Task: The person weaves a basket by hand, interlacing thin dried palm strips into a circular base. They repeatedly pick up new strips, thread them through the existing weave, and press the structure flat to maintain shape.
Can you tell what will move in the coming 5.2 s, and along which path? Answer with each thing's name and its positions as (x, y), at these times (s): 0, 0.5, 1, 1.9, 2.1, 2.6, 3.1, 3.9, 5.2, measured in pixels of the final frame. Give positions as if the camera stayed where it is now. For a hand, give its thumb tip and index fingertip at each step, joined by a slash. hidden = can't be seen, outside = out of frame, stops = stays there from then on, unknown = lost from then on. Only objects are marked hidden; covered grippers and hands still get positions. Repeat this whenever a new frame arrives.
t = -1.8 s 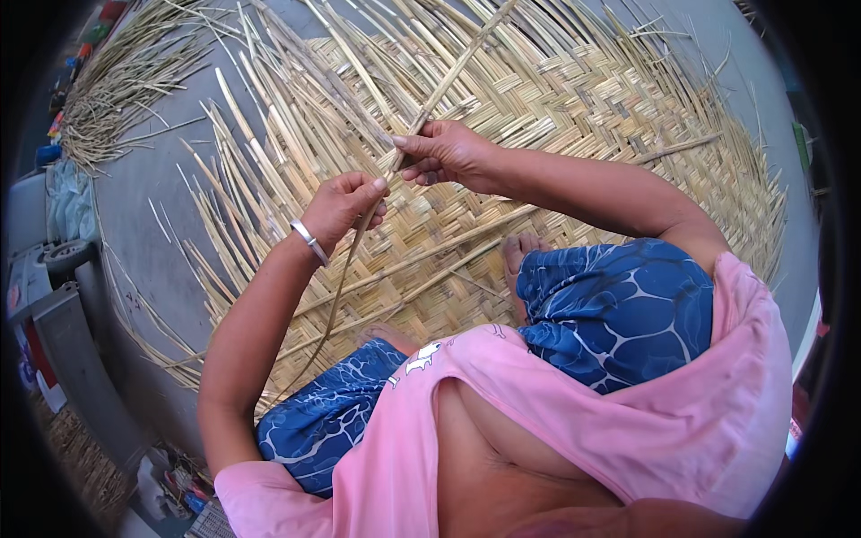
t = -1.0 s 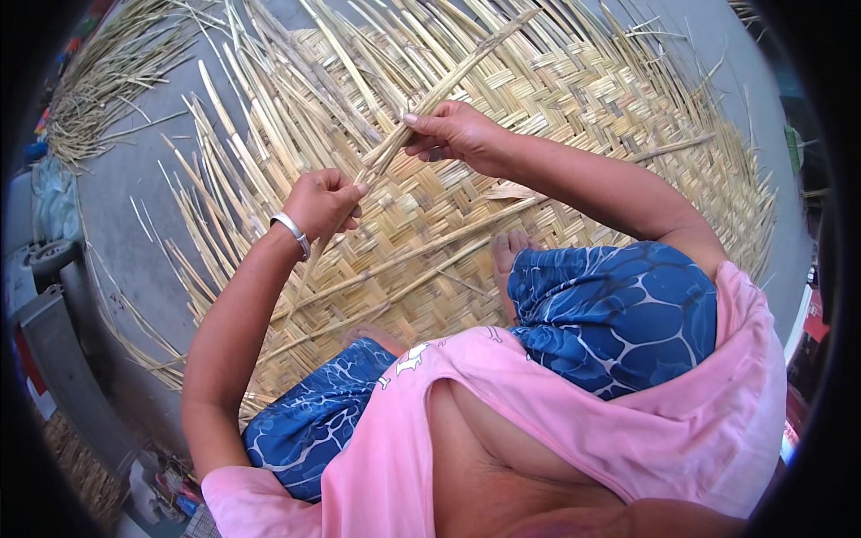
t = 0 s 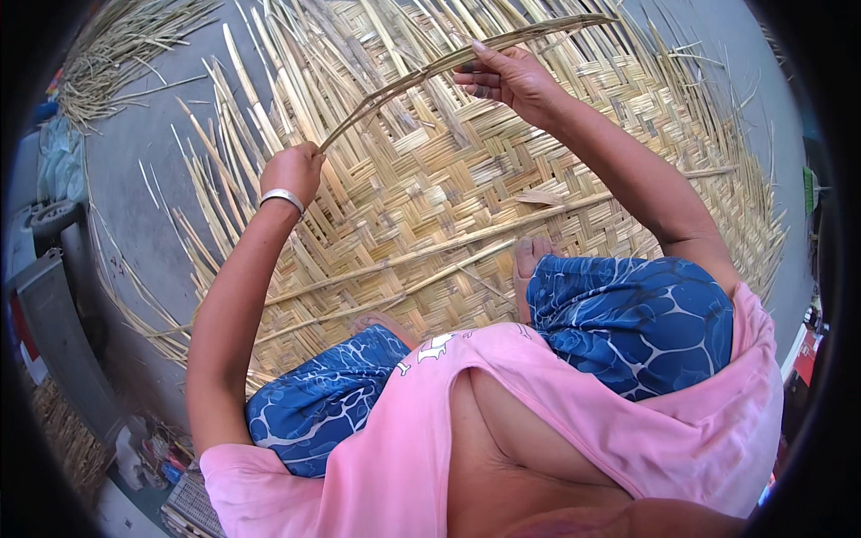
long dried palm strip: (370, 104) (362, 123) (363, 118) (375, 98) (380, 100) (442, 111) stops
left hand: (321, 157)/(315, 159) (349, 112)/(352, 115) (348, 111)/(353, 113) (368, 115)/(380, 111) (361, 117)/(364, 125) (372, 157)/(362, 170) (369, 154)/(359, 160) (372, 154)/(362, 163) (354, 160)/(343, 166)
right hand: (478, 46)/(464, 58) (401, 89)/(407, 79) (378, 84)/(389, 84) (388, 65)/(381, 61) (417, 49)/(405, 44) (468, 95)/(461, 88) (467, 97)/(461, 91) (470, 99)/(462, 94) (516, 69)/(512, 63)

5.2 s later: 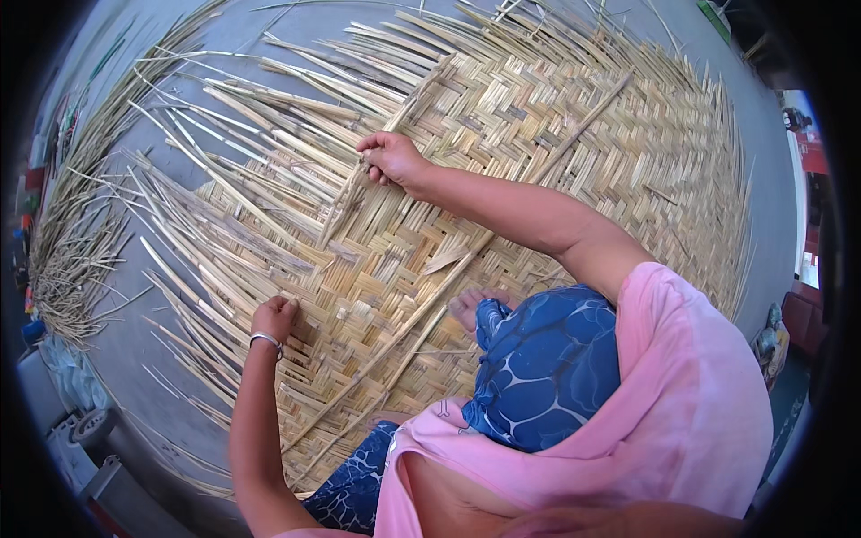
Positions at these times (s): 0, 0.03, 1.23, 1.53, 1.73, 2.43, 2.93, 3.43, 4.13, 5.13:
long dried palm strip: (331, 226) (331, 224) (309, 239) (309, 240) (310, 244) (322, 236) (331, 235) (346, 203) (344, 200) (354, 191)
left hand: (296, 301)/(293, 308) (295, 302)/(292, 309) (325, 223)/(322, 234) (323, 225)/(326, 237) (322, 226)/(325, 238) (331, 229)/(330, 234) (336, 226)/(332, 229) (383, 148)/(371, 156) (350, 147)/(353, 163) (362, 149)/(363, 153)
right hand: (367, 154)/(361, 150) (368, 153)/(361, 150) (325, 147)/(317, 143) (297, 138)/(289, 136) (289, 144)/(286, 136) (302, 143)/(301, 140) (373, 146)/(377, 138) (404, 93)/(397, 109) (338, 127)/(336, 115) (401, 95)/(398, 90)

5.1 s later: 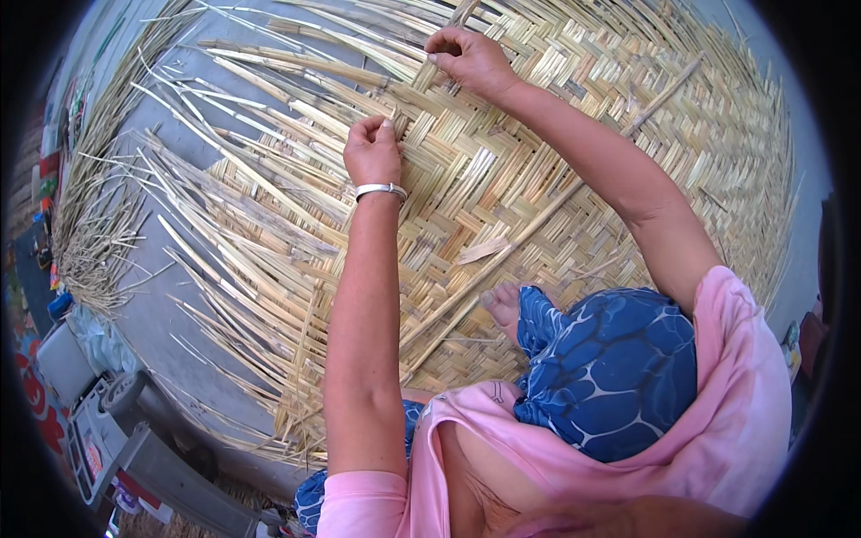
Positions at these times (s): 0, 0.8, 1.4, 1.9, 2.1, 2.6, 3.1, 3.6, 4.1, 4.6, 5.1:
long dried palm strip: (377, 168) (392, 148) (391, 147) (397, 145) (394, 144) (402, 138) (409, 122) (422, 116) (409, 117) stops
left hand: (385, 119)/(387, 123) (451, 73)/(432, 69) (417, 67)/(414, 81) (420, 65)/(419, 75) (426, 65)/(421, 71) (419, 70)/(409, 67) (456, 53)/(451, 35) (485, 21)/(466, 30) (451, 18)/(444, 27) (465, 27)/(456, 30) (386, 126)/(386, 119)
right hand: (430, 59)/(426, 52) (503, 2)/(497, 16) (408, 41)/(403, 31) (392, 29)/(401, 26) (397, 15)/(399, 16) (476, 23)/(474, 18) outside outside outside outside (465, 19)/outside

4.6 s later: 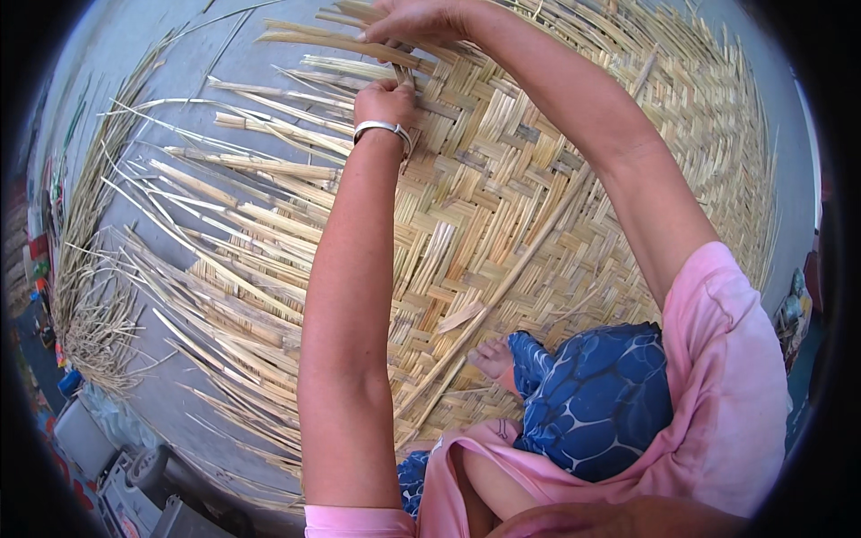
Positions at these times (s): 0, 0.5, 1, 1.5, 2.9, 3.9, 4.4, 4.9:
long dried palm strip: (370, 192) (367, 204) (335, 312) (307, 389) (268, 509) (334, 439) (314, 356) (314, 391)
thin brownish palm sliver: hidden hidden hidden hidden hidden hidden (388, 424) (365, 425)
left hand: (407, 85)/(400, 88) (344, 214)/(344, 205) (304, 429)/(310, 426) (294, 450)/(297, 447) (267, 507)/(267, 500) (233, 505)/(236, 500) (287, 446)/(289, 443) (268, 434)/(275, 423)
right hand: (365, 42)/(368, 47) (406, 76)/(399, 50) (438, 63)/(413, 24) (357, 250)/(318, 240) (242, 512)/(242, 499) (222, 528)/(222, 525) (342, 390)/(354, 398) (317, 363)/(312, 355)

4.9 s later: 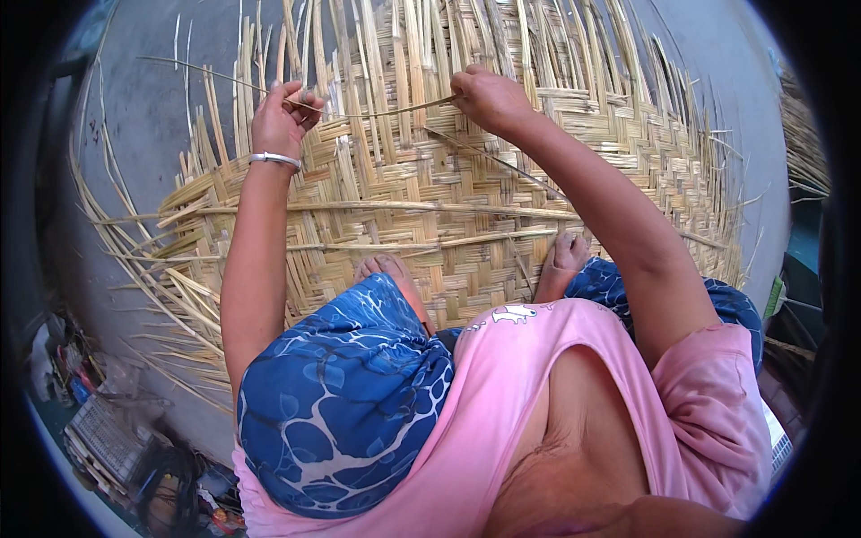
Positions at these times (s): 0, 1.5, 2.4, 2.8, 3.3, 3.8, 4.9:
long dried palm strip: (410, 109) (460, 85) (403, 105) (340, 115) (354, 101) stops
left hand: (278, 85)/(299, 88) (433, 54)/(436, 55) (302, 126)/(299, 119) (280, 127)/(281, 121) (310, 101)/(301, 106) (302, 97)/(290, 98) (332, 98)/(321, 100)
right hand: (459, 99)/(461, 91) (459, 96)/(456, 86) (461, 100)/(458, 99) (355, 115)/(359, 110) (356, 108)/(362, 105) stops

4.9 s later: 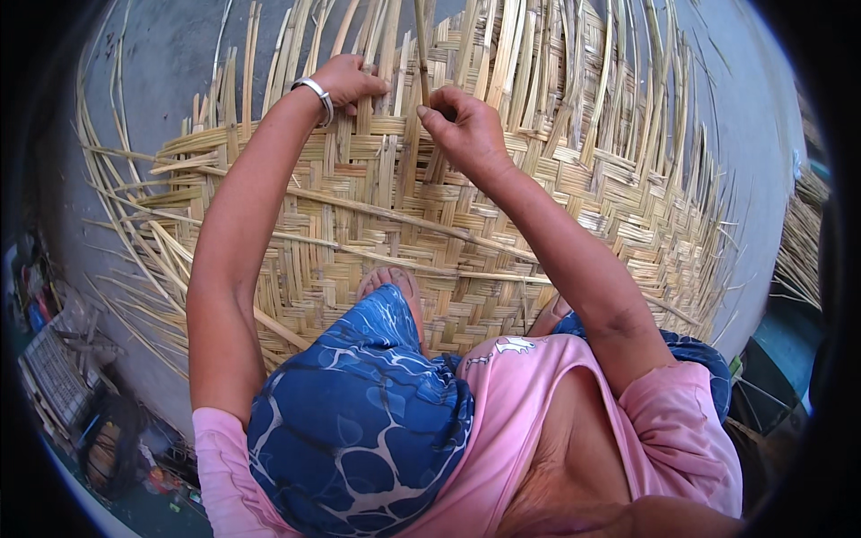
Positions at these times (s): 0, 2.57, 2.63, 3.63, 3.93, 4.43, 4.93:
long dried palm strip: (426, 102) (347, 97) (344, 98) (349, 100) (349, 101) (360, 89) (332, 104)
left hand: (390, 86)/(375, 83) (299, 66)/(290, 50) (302, 77)/(292, 64) (287, 82)/(280, 69) (313, 84)/(315, 69) (331, 81)/(331, 78) (278, 97)/(279, 90)
right hand: (423, 114)/(430, 110) (347, 104)/(353, 97) (346, 105)/(350, 99) (351, 105)/(356, 101) (349, 107)/(355, 101) (356, 100)/(363, 95) (348, 111)/(347, 104)

